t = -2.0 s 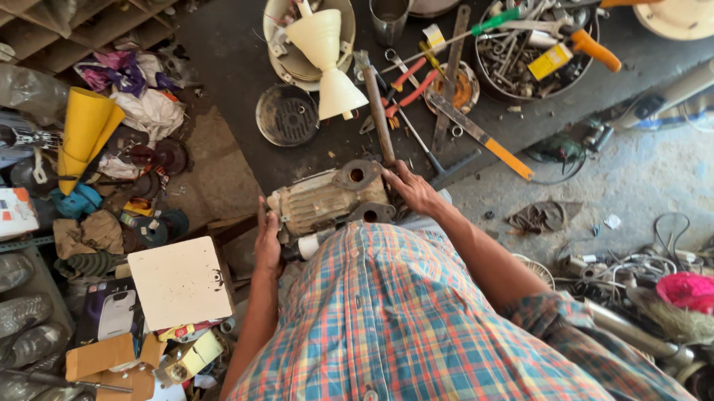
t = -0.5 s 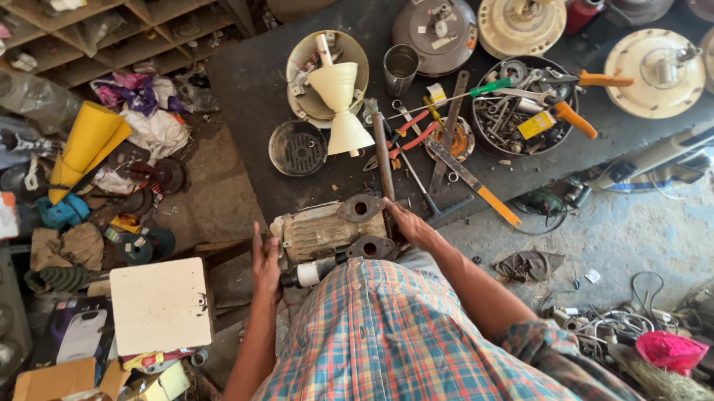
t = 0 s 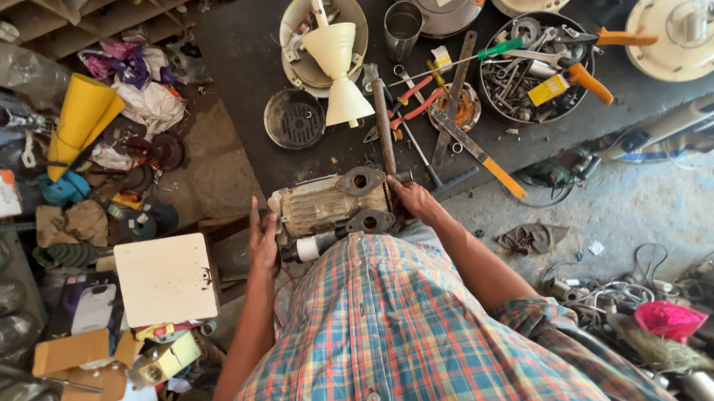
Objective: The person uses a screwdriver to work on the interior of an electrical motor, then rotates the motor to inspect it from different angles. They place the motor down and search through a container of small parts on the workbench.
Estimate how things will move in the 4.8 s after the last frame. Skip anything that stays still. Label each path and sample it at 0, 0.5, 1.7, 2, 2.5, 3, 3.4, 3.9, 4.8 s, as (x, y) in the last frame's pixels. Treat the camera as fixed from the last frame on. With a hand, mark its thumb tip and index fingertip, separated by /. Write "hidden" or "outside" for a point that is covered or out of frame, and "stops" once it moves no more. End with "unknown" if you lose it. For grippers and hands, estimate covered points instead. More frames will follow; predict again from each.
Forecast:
left hand: (272, 217)/(254, 202) (270, 212)/(256, 199) (268, 218)/(258, 204) (267, 214)/(256, 203) (267, 211)/(261, 206) (269, 215)/(262, 204) (278, 238)/(266, 219) (268, 222)/(278, 216) (281, 243)/(267, 208)
right hand: (391, 179)/(396, 197) (402, 201)/(400, 210) (383, 184)/(386, 178) (386, 193)/(386, 184) (386, 198)/(386, 187) (385, 205)/(382, 185) (380, 188)/(380, 180) (385, 210)/(380, 181) (389, 195)/(389, 199)

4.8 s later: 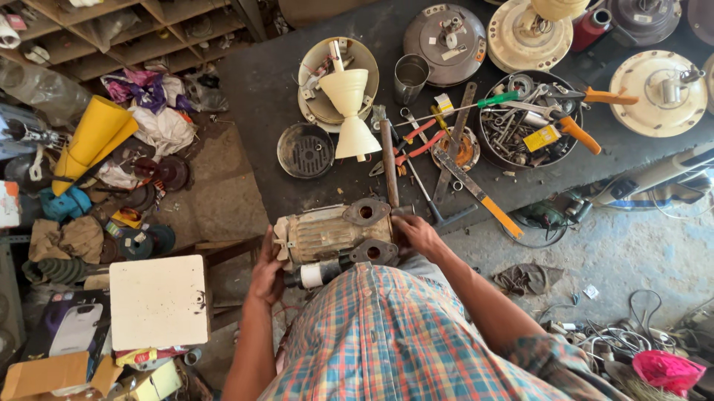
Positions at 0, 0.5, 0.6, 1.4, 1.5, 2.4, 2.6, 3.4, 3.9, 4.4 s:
left hand: (286, 261)/(273, 225) (279, 248)/(267, 232) (282, 254)/(267, 229) (279, 260)/(280, 245) (279, 256)/(281, 236) (270, 239)/(275, 228) (279, 256)/(269, 222) (285, 234)/(264, 218) (267, 228)/(259, 218) (268, 241)/(265, 230)
right hand: (395, 218)/(393, 222) (394, 215)/(390, 212) (395, 211)/(393, 219) (397, 211)/(395, 212) (397, 217)/(394, 207) (402, 251)/(393, 208) (401, 257)/(397, 207) (382, 244)/(397, 202) (386, 244)/(395, 207) (383, 250)/(395, 211)

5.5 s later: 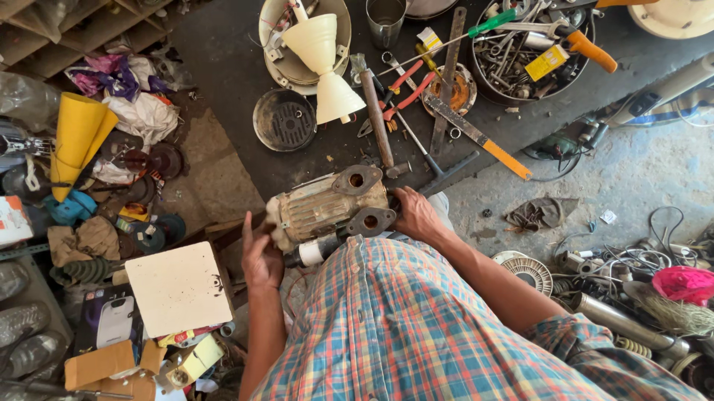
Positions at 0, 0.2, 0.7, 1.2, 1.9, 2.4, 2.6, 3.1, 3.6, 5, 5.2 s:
ribbed metal electric pump motor: (328, 207) (328, 208) (325, 208) (324, 206) (323, 209) (324, 209) (324, 208) (323, 210) (320, 210) (310, 207) (313, 206)
left hand: (265, 237)/(251, 214) (254, 224)/(252, 211) (241, 214)/(254, 204) (250, 205)/(257, 202) (242, 210)/(247, 198) (266, 218)/(246, 200) (269, 236)/(247, 211) (259, 209)/(270, 213) (263, 219)/(251, 200) (236, 201)/(264, 212) (247, 209)/(263, 208)
right hand: (382, 220)/(390, 188) (382, 219)/(387, 177) (379, 220)/(384, 173) (376, 220)/(381, 172) (378, 218)/(381, 176) (380, 226)/(382, 178) (382, 224)/(382, 177) (373, 222)/(380, 176) (372, 221)/(377, 175) (399, 217)/(400, 191) (400, 216)/(400, 189)

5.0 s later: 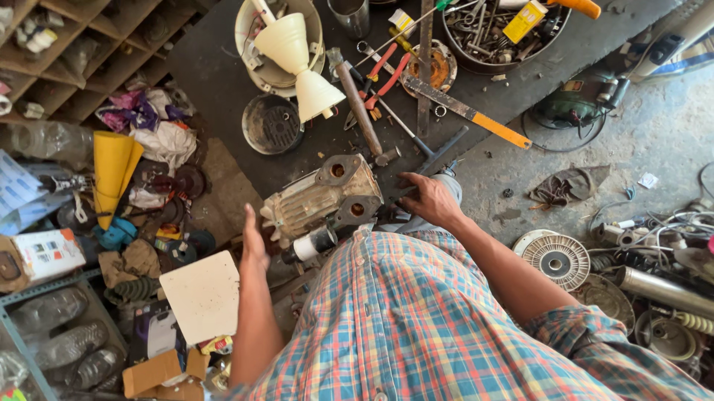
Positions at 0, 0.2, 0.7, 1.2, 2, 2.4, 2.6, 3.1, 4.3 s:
ribbed metal electric pump motor: (318, 203) (320, 202) (315, 199) (320, 200) (321, 198) (322, 199) (322, 198) (326, 203) (338, 216)
left hand: (246, 206)/(275, 214) (257, 212)/(274, 211) (258, 218)/(275, 209) (261, 196)/(275, 205) (264, 205)/(275, 212) (268, 202)/(278, 208) (267, 200)/(277, 205) (271, 203)/(280, 211) (287, 217)/(274, 226)
right hand: (403, 201)/(401, 174) (403, 199)/(400, 172) (369, 205)/(369, 154) (374, 207)/(368, 159) (378, 173)/(375, 163) (380, 168)/(377, 163) (383, 166)/(372, 163) (384, 162)/(376, 161) (390, 204)/(378, 168)

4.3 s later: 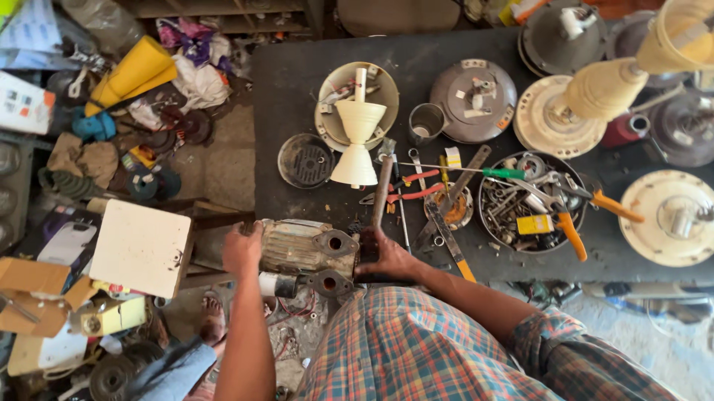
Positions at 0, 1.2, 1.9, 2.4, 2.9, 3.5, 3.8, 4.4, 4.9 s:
right hand: (358, 270)/(364, 233) (362, 259)/(366, 245) (358, 260)/(362, 246) (359, 278)/(368, 241) (361, 276)/(371, 262) (361, 272)/(372, 237) (364, 284)/(380, 247) (363, 282)/(380, 245) (363, 285)/(374, 243)

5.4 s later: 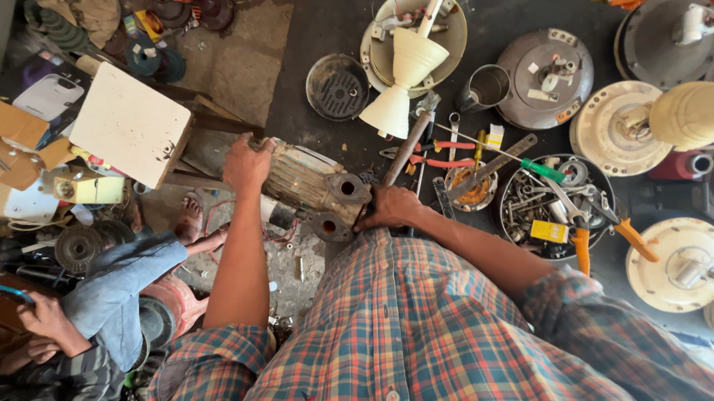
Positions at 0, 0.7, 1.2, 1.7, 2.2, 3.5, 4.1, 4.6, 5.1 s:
right hand: (356, 231)/(380, 195) (357, 233)/(377, 195) (357, 231)/(377, 196) (360, 224)/(380, 191) (362, 224)/(383, 190) (359, 220)/(361, 215) (359, 211)/(364, 204) (362, 213)/(370, 203) (368, 217)/(372, 201)

